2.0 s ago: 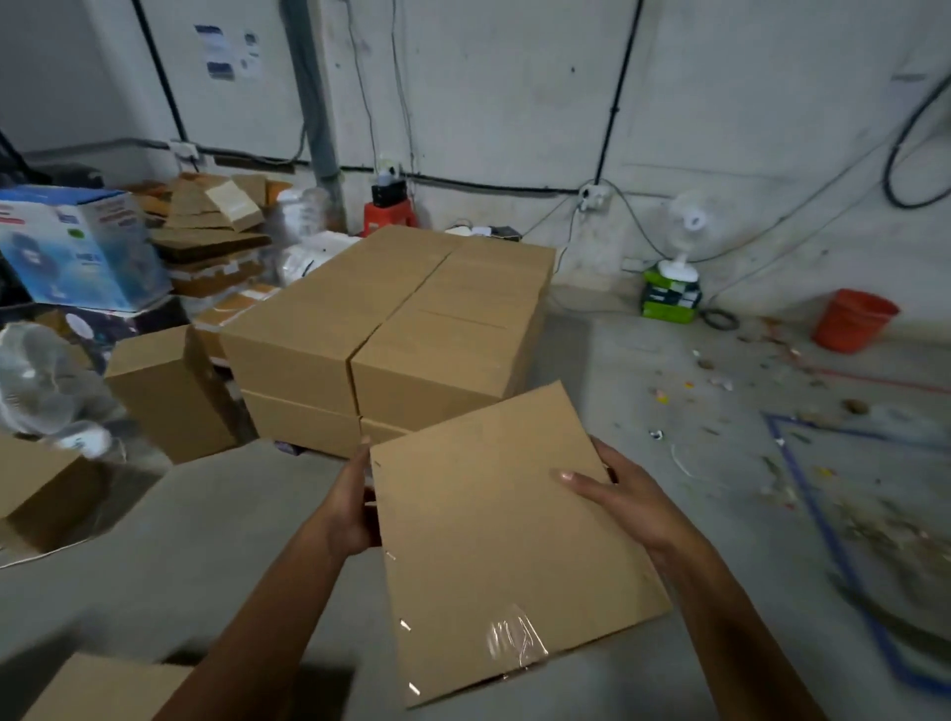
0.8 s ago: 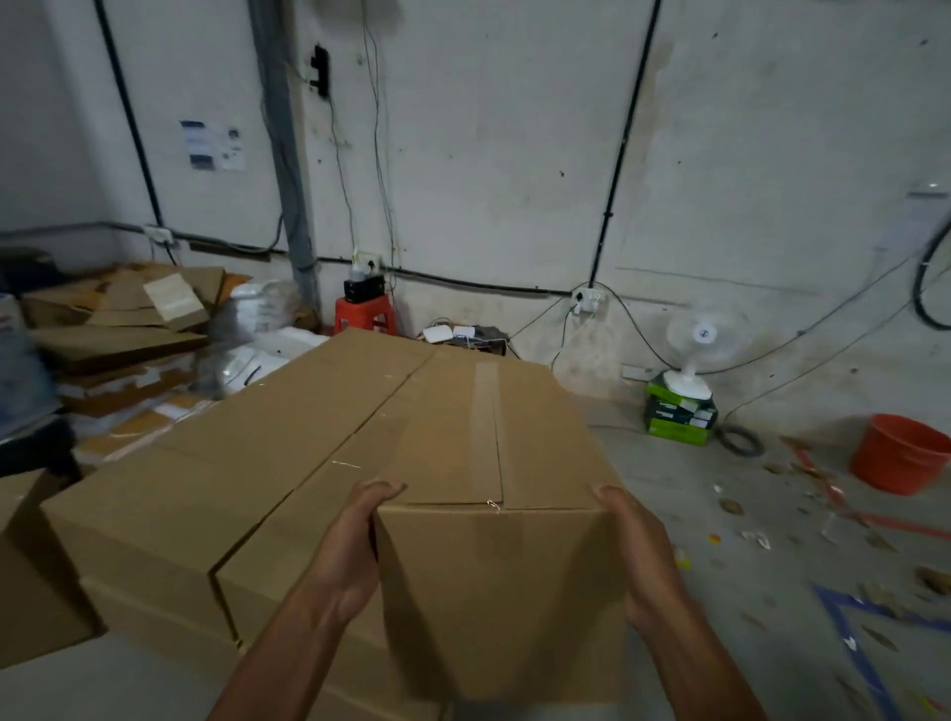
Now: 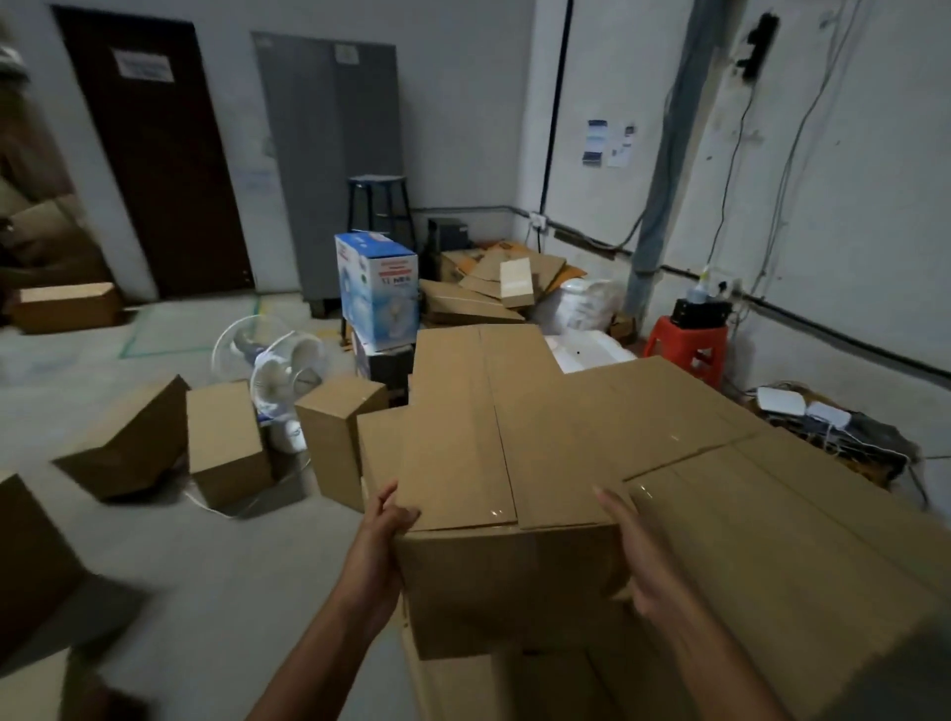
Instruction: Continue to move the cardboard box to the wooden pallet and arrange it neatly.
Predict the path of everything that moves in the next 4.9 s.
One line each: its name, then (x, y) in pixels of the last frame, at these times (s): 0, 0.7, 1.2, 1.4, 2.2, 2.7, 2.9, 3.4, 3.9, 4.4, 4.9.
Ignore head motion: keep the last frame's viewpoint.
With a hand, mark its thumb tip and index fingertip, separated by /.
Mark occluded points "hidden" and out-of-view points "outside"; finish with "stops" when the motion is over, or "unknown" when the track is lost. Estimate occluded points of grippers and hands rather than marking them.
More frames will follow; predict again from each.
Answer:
brown cardboard box: (502, 483) (436, 456) (430, 460) (426, 459) (424, 463) (436, 454) (425, 439) stops
left hand: (419, 512)/(409, 479) (393, 440)/(388, 424) (408, 449)/(395, 431) (406, 447)/(395, 428) (398, 454)/(384, 438) (406, 405)/(387, 392) (421, 380)/(402, 363) (418, 585)/(384, 529) outside outside outside
right hand: (594, 488)/(601, 489) (490, 418)/(505, 430) (495, 421)/(505, 432) (494, 417)/(502, 430) (493, 428)/(505, 420) (477, 407)/(504, 389) (471, 390)/(502, 363) (553, 579)/(561, 515) outside outside outside

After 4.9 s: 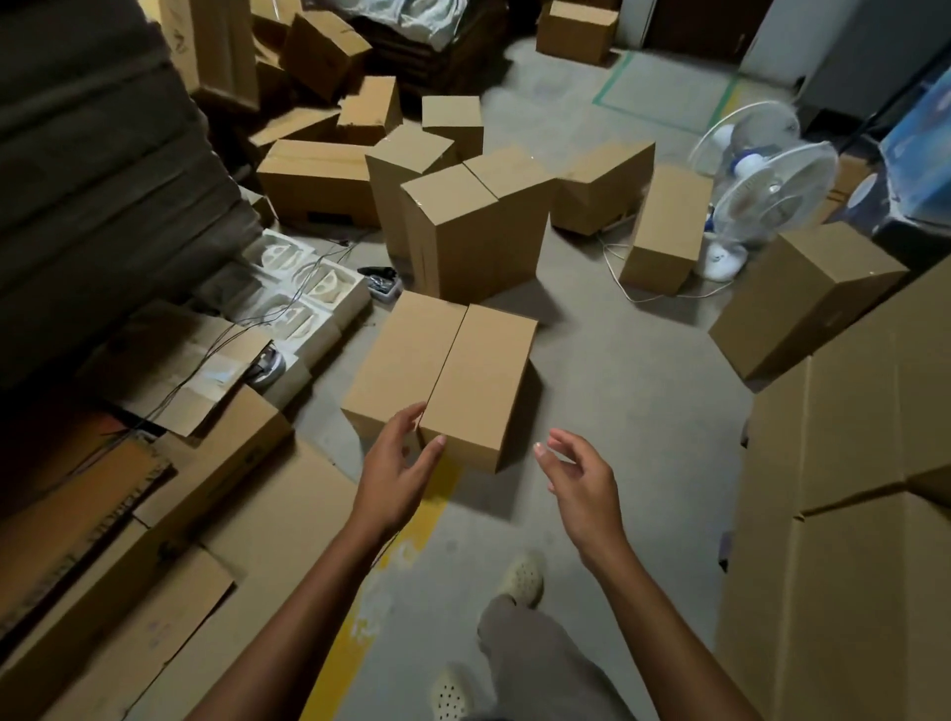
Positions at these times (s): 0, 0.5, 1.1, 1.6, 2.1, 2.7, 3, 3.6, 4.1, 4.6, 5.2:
brown cardboard box: (480, 384) (480, 384) (480, 384) (487, 375) (500, 359) (515, 318) (550, 288) (654, 321) (901, 599) outside hidden
left hand: (443, 435)/(428, 401) (431, 320)/(430, 324) (441, 381)/(439, 391) (447, 393)/(441, 406) (458, 361)/(456, 367) (480, 192)/(490, 205) (520, 146)/(514, 143) (637, 104)/(631, 116) outside unknown
right hand: (538, 446)/(545, 429) (526, 338)/(531, 345) (479, 419)/(494, 407) (477, 441)/(509, 437) (517, 391)/(524, 402) (588, 252)/(594, 262) (630, 194)/(647, 199) (873, 251)/(812, 257) outside unknown

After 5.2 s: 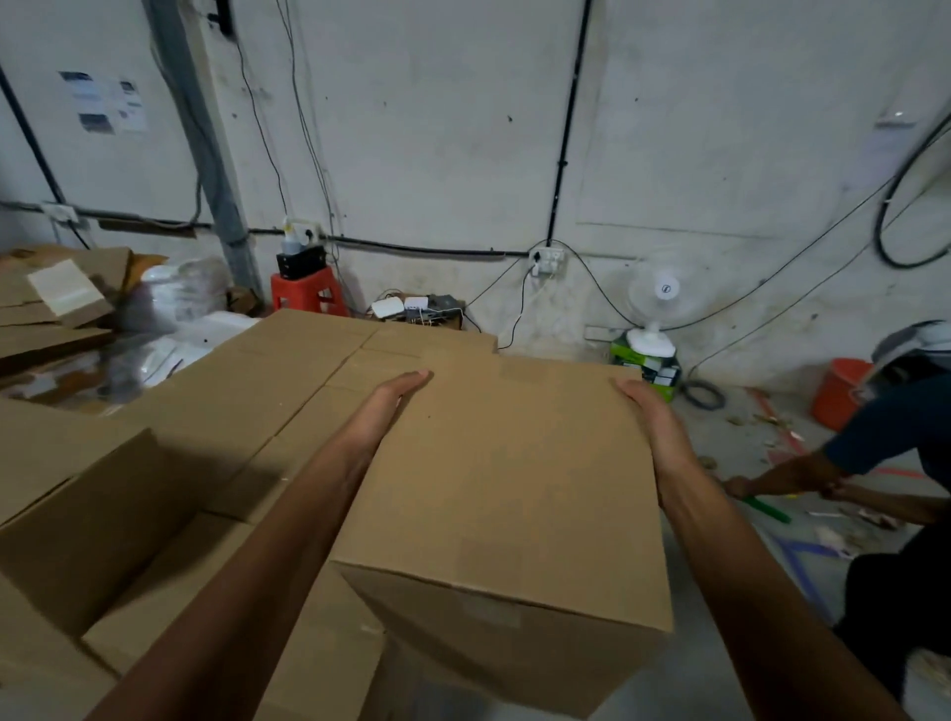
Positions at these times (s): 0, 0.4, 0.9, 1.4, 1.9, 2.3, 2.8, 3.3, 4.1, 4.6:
brown cardboard box: (510, 520) (501, 396) (479, 351) (382, 348) (280, 358) (228, 372) (179, 404) (174, 400) (160, 400) (159, 400)
left hand: (432, 378)/(449, 389) (439, 301)/(450, 300) (409, 253)/(410, 272) (334, 294)/(339, 298) (243, 336)/(229, 331) (204, 353)/(187, 351) (180, 426)/(170, 413) (185, 420)/(130, 414) (164, 431)/(135, 424) (164, 425)/(139, 424)
right hand: (617, 386)/(601, 391) (588, 306)/(563, 322) (528, 247)/(510, 254) (419, 252)/(400, 282) (324, 294)/(323, 315) (282, 316)/(284, 329) (249, 368)/(252, 365) (224, 401)/(207, 370) (209, 393)/(193, 373) (216, 387)/(203, 375)

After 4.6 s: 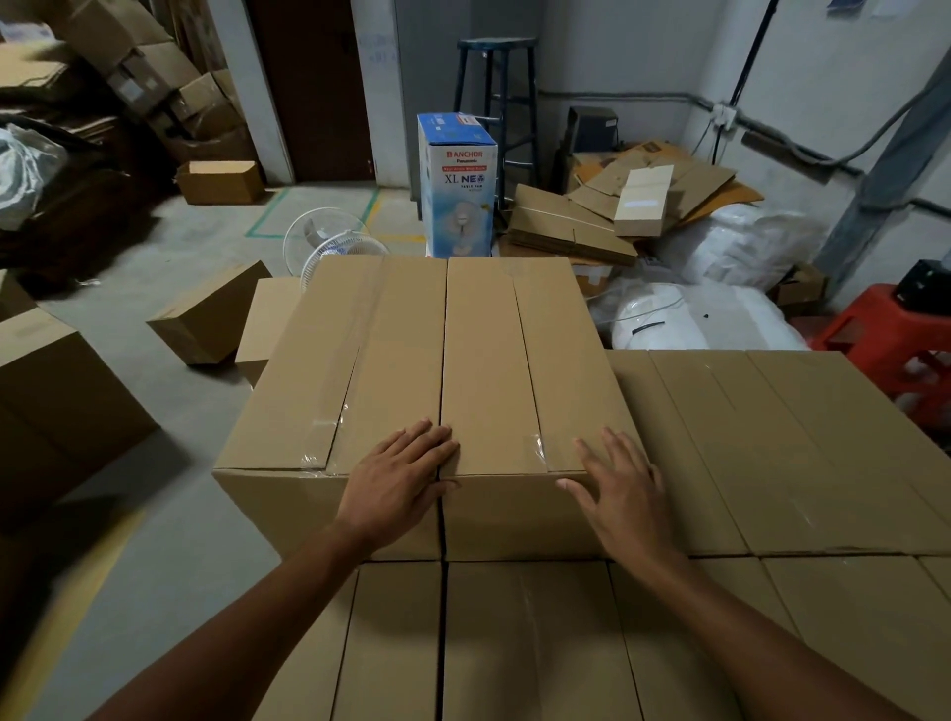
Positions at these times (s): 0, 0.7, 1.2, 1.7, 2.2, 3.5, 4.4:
left hand: (452, 479)/(450, 442) (456, 478)/(451, 436) (513, 536)/(481, 421) unknown
right hand: (564, 477)/(578, 436) (558, 480)/(581, 424) (615, 524)/(692, 406) unknown

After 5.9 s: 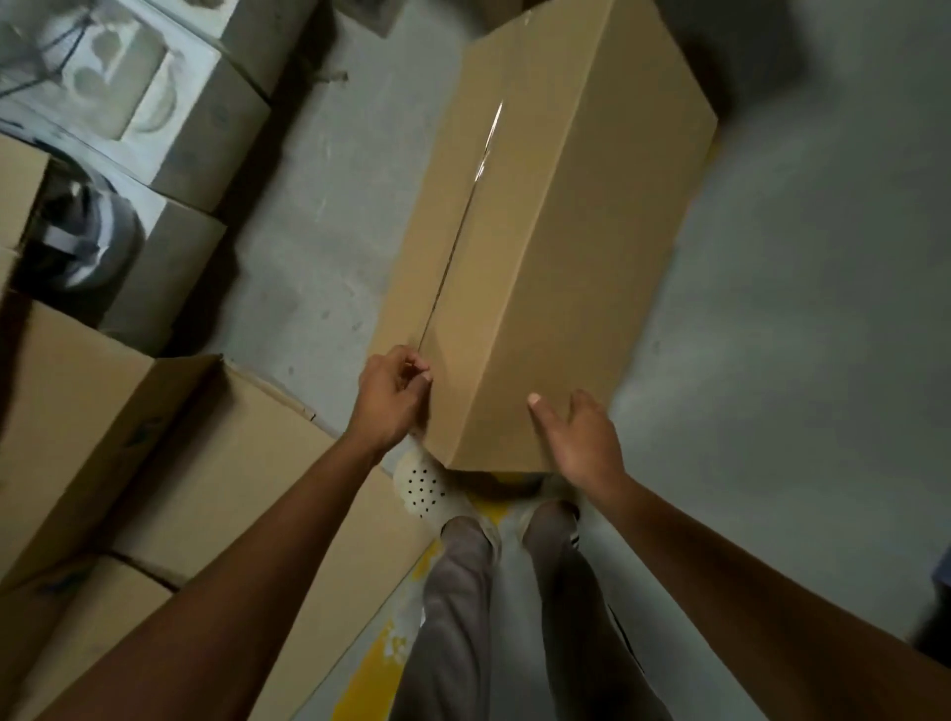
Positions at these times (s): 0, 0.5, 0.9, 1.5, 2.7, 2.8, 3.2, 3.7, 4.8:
brown cardboard box: (535, 238) (553, 248) (598, 264) (741, 387) hidden hidden hidden hidden hidden
left hand: (427, 371)/(428, 374) (472, 336)/(426, 334) (495, 347)/(460, 341) outside unknown
right hand: (533, 391)/(576, 388) (576, 412)/(592, 418) (659, 414)/(610, 426) outside unknown

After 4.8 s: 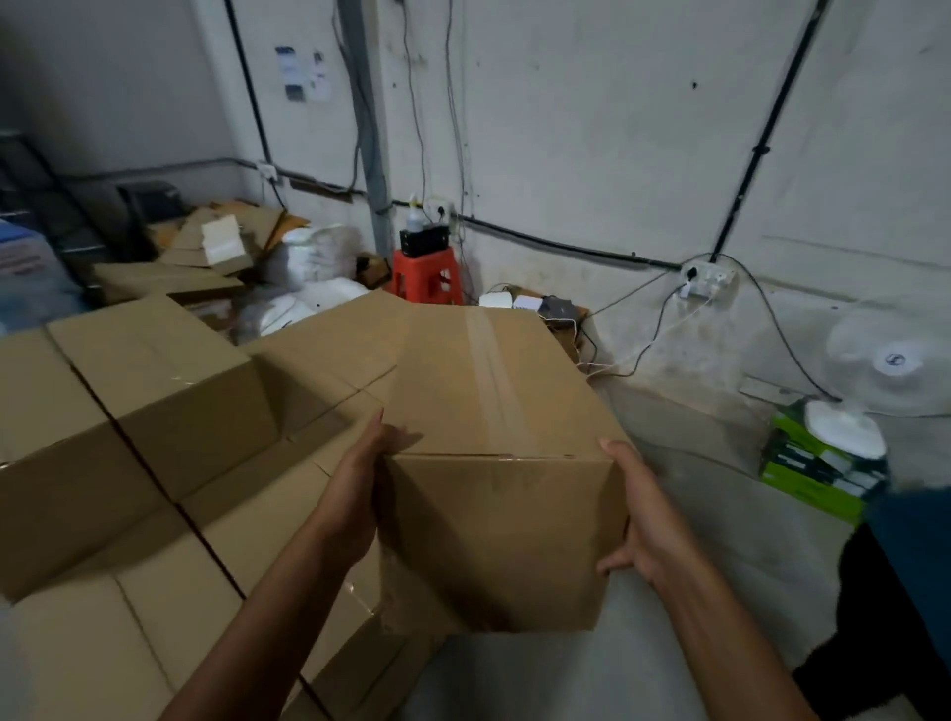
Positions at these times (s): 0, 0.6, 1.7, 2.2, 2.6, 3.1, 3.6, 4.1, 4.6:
brown cardboard box: (502, 468) (428, 360) (336, 326) (310, 327) (297, 328) (282, 316) stops
left hand: (411, 420)/(421, 412) (369, 352)/(368, 334) (301, 363)/(290, 368) (283, 360)/(269, 366) (246, 349)/(229, 354) (257, 346)/(239, 345) (270, 350)/(243, 340) (272, 347)/(242, 341) (291, 317)/(252, 298)
right hand: (600, 437)/(598, 453) (484, 324)/(490, 342) (384, 323)/(384, 332) (348, 367)/(346, 342) (328, 376)/(319, 346) (302, 349)/(293, 320) (301, 349)/(293, 321) (303, 347)/(292, 321) (317, 313)/(310, 284)

